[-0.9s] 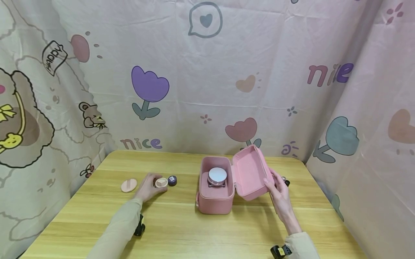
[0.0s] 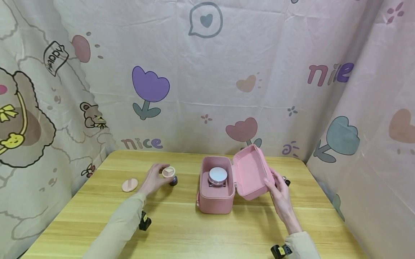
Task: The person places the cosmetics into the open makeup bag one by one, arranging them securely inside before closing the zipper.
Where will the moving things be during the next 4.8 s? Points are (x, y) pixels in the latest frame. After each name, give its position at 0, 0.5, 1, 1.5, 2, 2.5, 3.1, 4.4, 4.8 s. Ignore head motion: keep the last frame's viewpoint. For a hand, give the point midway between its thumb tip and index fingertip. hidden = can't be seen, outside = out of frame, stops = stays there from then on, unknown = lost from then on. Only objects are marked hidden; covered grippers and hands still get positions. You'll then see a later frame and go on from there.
round beige concealer pot: (169, 172) (177, 165) (195, 168) (211, 174) (221, 182) (224, 186) (224, 191) stops
left hand: (166, 173) (176, 166) (194, 170) (210, 176) (217, 186) (219, 190) (221, 190) (203, 169) (181, 166)

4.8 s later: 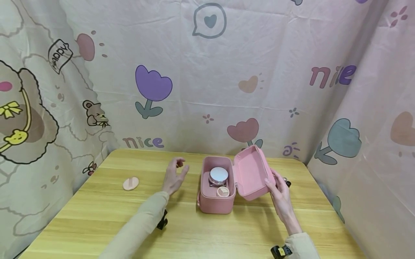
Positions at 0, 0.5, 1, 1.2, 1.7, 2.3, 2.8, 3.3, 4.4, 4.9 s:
small dark purple jar: (174, 179) (174, 179) (174, 179) (174, 179) (173, 179) (175, 177) (177, 174) (183, 171) (212, 174) (222, 177)
left hand: (182, 165) (170, 171) (171, 177) (172, 179) (171, 180) (172, 178) (174, 175) (181, 172) (211, 176) (219, 179)

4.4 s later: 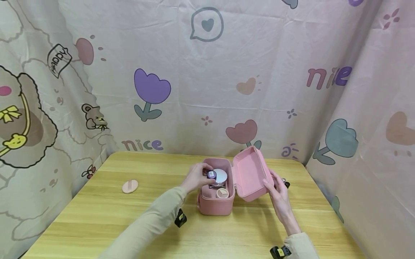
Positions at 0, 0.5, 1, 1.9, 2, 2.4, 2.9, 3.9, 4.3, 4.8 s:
small dark purple jar: (211, 176) (221, 178) (224, 183) (225, 189) stops
left hand: (210, 177) (219, 181) (221, 186) (222, 188) (222, 188) (222, 182) (213, 175) (164, 164) (145, 168) (128, 176)

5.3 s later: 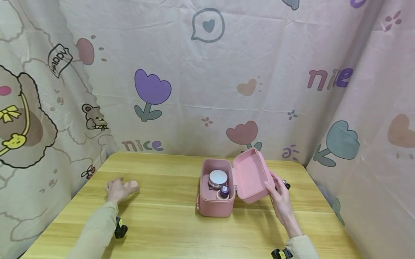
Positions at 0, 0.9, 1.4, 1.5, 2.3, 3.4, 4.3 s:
peach powder puff: (132, 186) (132, 186) (132, 185) (132, 185) (147, 178) (186, 170) (210, 168)
left hand: (124, 185) (125, 187) (125, 187) (124, 186) (141, 179) (184, 171) (208, 169)

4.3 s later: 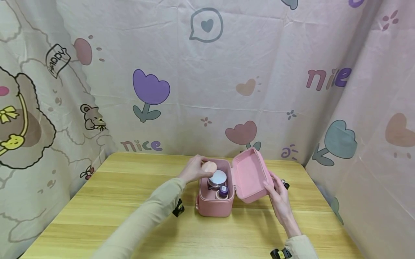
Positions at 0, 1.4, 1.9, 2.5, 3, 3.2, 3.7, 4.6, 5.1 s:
peach powder puff: (209, 168) (217, 175) (217, 175) (212, 175) stops
left hand: (207, 170) (215, 167) (213, 165) (203, 161) (199, 161) (199, 162) (197, 162) (189, 168) (186, 170)

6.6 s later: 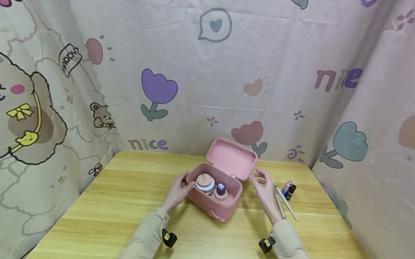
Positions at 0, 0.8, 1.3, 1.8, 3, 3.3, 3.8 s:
left hand: (187, 179) (189, 183) (192, 188) (193, 192) (188, 177) stops
right hand: (251, 174) (236, 185) (238, 183) (238, 181) (239, 182) (238, 188) (237, 191)

